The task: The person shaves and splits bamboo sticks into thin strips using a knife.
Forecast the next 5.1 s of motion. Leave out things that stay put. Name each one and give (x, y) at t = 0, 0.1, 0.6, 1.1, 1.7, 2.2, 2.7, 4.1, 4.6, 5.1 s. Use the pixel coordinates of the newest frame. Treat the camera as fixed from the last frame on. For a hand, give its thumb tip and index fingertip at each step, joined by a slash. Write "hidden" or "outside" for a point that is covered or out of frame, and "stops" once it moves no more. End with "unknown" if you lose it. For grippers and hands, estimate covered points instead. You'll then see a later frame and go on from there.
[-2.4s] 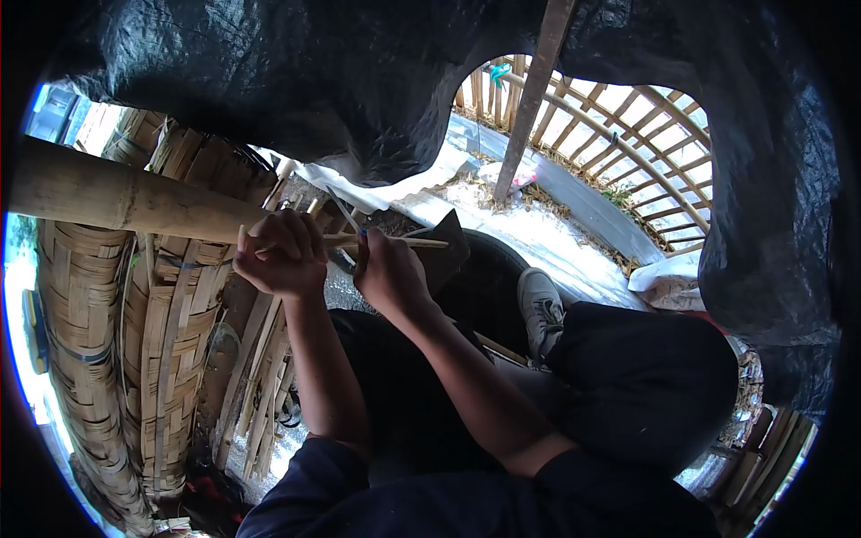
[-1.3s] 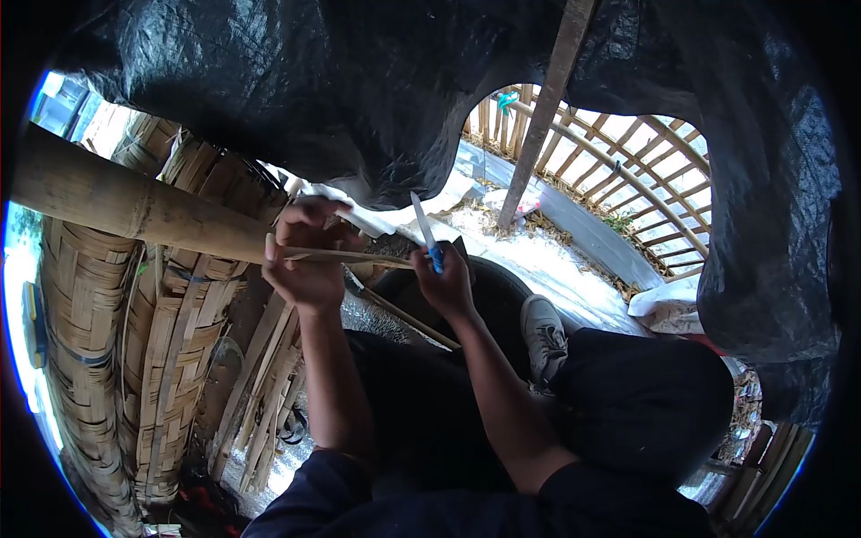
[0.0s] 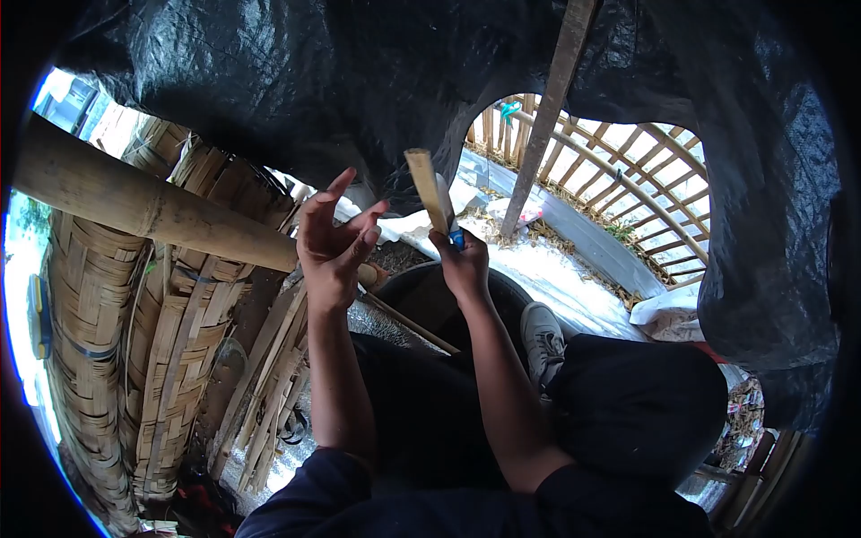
flat bamboo strip: (429, 195) (415, 200) (400, 205) (389, 210) (390, 209) (385, 211) (376, 220) (386, 271) (390, 272) (367, 274)
small knife with blue handle: (451, 219) (442, 224) (435, 226) (430, 227) (430, 226) (428, 228) (421, 232) (389, 259) (372, 276) (402, 276)
left hand: (375, 235)/(338, 188) (376, 238)/(339, 187) (366, 250)/(326, 187) (366, 255)/(326, 186) (368, 256)/(328, 188) (362, 252)/(323, 187) (352, 248)/(313, 186) (277, 253)/(316, 196) (287, 252)/(306, 213) (263, 250)/(285, 233)
right hand: (431, 234)/(438, 239) (426, 235)/(432, 237) (417, 241)/(423, 243) (412, 246)/(419, 244) (413, 246)/(422, 246) (411, 246)/(418, 252) (407, 253)/(415, 254) (411, 268)/(415, 281) (388, 281)/(391, 294) (411, 274)/(417, 294)

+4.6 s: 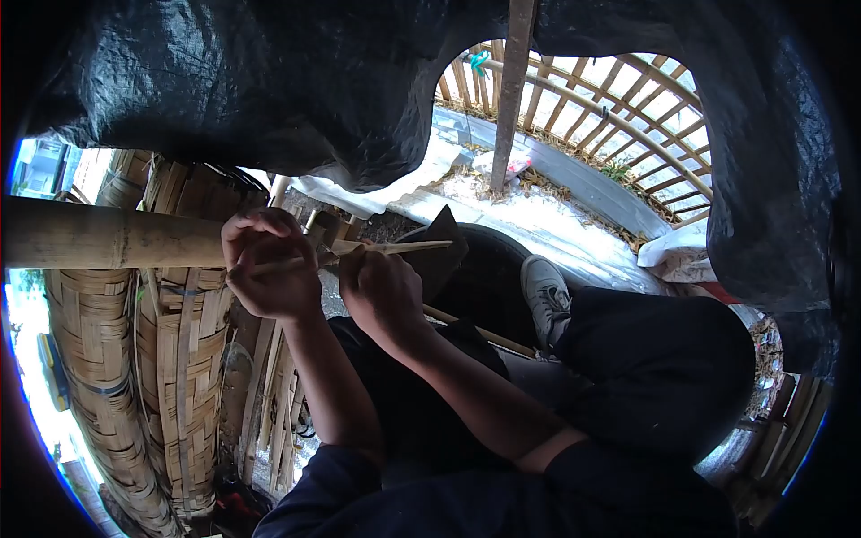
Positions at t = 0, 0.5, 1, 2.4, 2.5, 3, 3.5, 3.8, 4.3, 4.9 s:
flat bamboo strip: (344, 253) (326, 259) (329, 257) (331, 256) (330, 255) (332, 254) (327, 253) (330, 252) (328, 249) (323, 252)
small knife with blue handle: (336, 258) (377, 251) (336, 252) (365, 241) (400, 239) (362, 245) (366, 241) (417, 243) (380, 242) (343, 248)
left hand: (235, 254)/(245, 209) (218, 256)/(234, 234) (224, 257)/(241, 236) (203, 267)/(257, 249) (205, 270)/(266, 269) (214, 249)/(255, 269) (205, 243)/(239, 259) (210, 239)/(247, 259) (209, 239)/(240, 260) (207, 240)/(239, 262)
right hand: (354, 261)/(361, 274) (385, 247)/(398, 267) (362, 248)/(367, 271) (376, 239)/(378, 256) (407, 236)/(408, 253) (378, 244)/(381, 260) (384, 237)/(392, 256) (424, 243)/(429, 257) (390, 239)/(393, 264) (351, 256)/(361, 279)

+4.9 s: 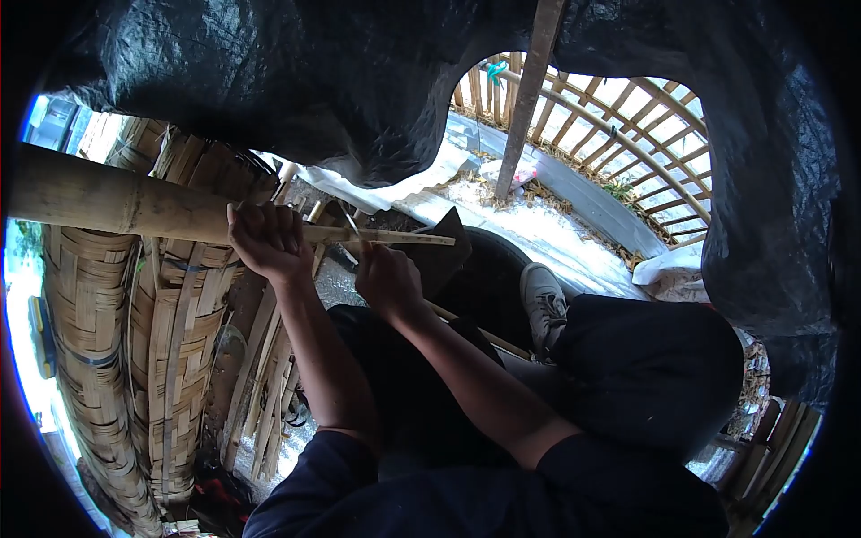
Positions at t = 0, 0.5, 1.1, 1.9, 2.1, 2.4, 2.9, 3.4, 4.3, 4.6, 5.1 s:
small knife with blue handle: (358, 235) (363, 237) (355, 229) (358, 237) (363, 243) (365, 242) (348, 238) (360, 242) (368, 232) (392, 235) (408, 239)
right hand: (366, 244)/(372, 268) (364, 243)/(374, 267) (362, 236)/(371, 263) (365, 244)/(375, 271) (366, 247)/(377, 273) (367, 246)/(379, 271) (356, 243)/(366, 268) (369, 240)/(375, 265) (365, 245)/(372, 269) (391, 242)/(395, 264) (407, 245)/(411, 254)

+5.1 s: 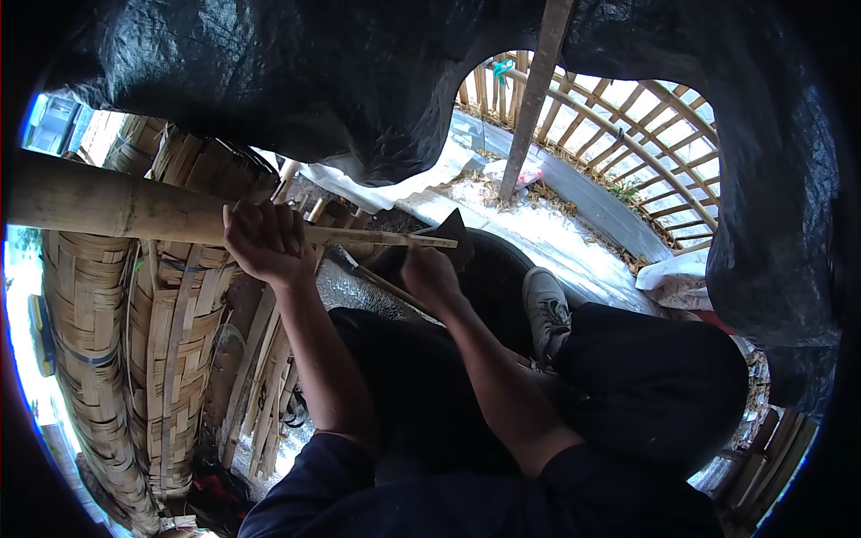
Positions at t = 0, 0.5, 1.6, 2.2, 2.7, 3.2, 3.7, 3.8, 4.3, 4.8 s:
small knife with blue handle: (409, 242) (350, 237) (409, 240) (368, 238) (401, 236) (430, 243) (438, 243) (414, 238) (402, 236) (402, 231)
right hand: (408, 249)/(412, 257) (352, 247)/(363, 268) (403, 246)/(409, 255) (374, 247)/(377, 252) (398, 250)/(404, 256) (431, 252)/(434, 250) (431, 250)/(436, 258) (410, 245)/(418, 257) (402, 251)/(407, 242) (403, 237)/(408, 254)

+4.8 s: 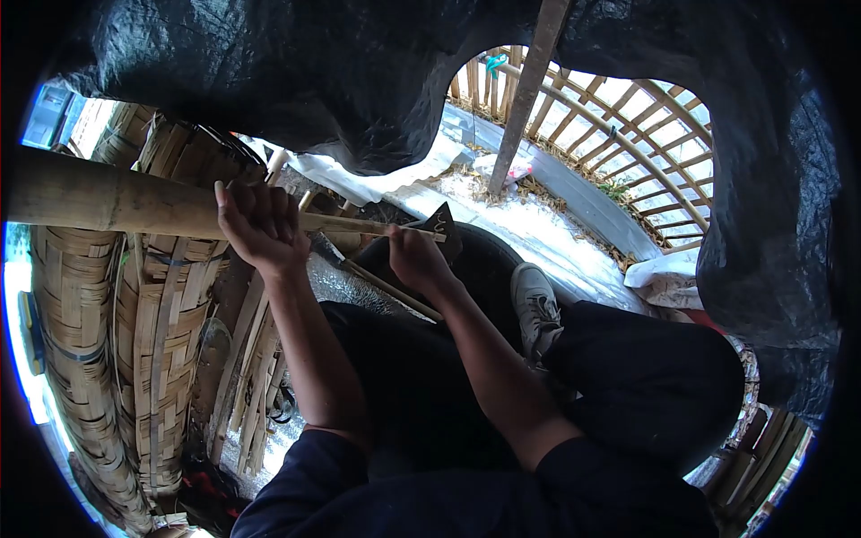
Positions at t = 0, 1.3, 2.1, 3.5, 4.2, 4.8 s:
small knife with blue handle: (390, 225) (398, 225) (422, 232) (453, 247) (415, 229) (466, 221)
right hand: (392, 230)/(396, 248) (408, 231)/(411, 254) (422, 237)/(423, 255) (456, 247)/(459, 264) (417, 229)/(424, 247) (472, 221)/(468, 243)

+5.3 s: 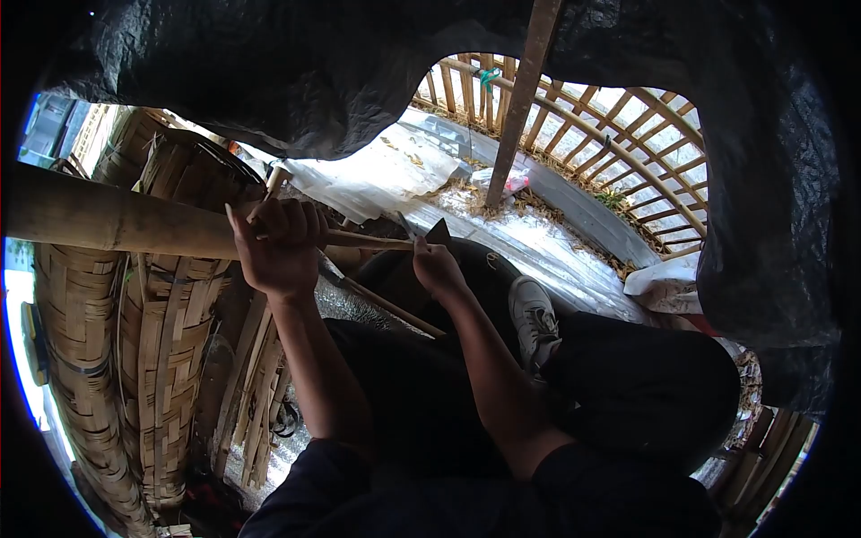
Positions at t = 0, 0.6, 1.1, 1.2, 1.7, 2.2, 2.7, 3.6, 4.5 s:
small knife with blue handle: (412, 235) (383, 243) (401, 241) (398, 239) (419, 251) (342, 243) (416, 247) (432, 250) (371, 227)
left hand: (225, 215)/(275, 240) (229, 226)/(254, 244) (223, 232)/(255, 248) (232, 231)/(265, 249) (229, 243)/(265, 255) (220, 234)/(248, 252) (233, 221)/(269, 241) (231, 211)/(258, 233) (221, 215)/(259, 233)
right hand: (420, 234)/(422, 264) (385, 256)/(389, 258) (399, 240)/(402, 267) (405, 237)/(408, 268) (422, 255)/(428, 268) (342, 266)/(347, 255) (417, 246)/(415, 272) (433, 246)/(431, 272) (374, 230)/(378, 244)

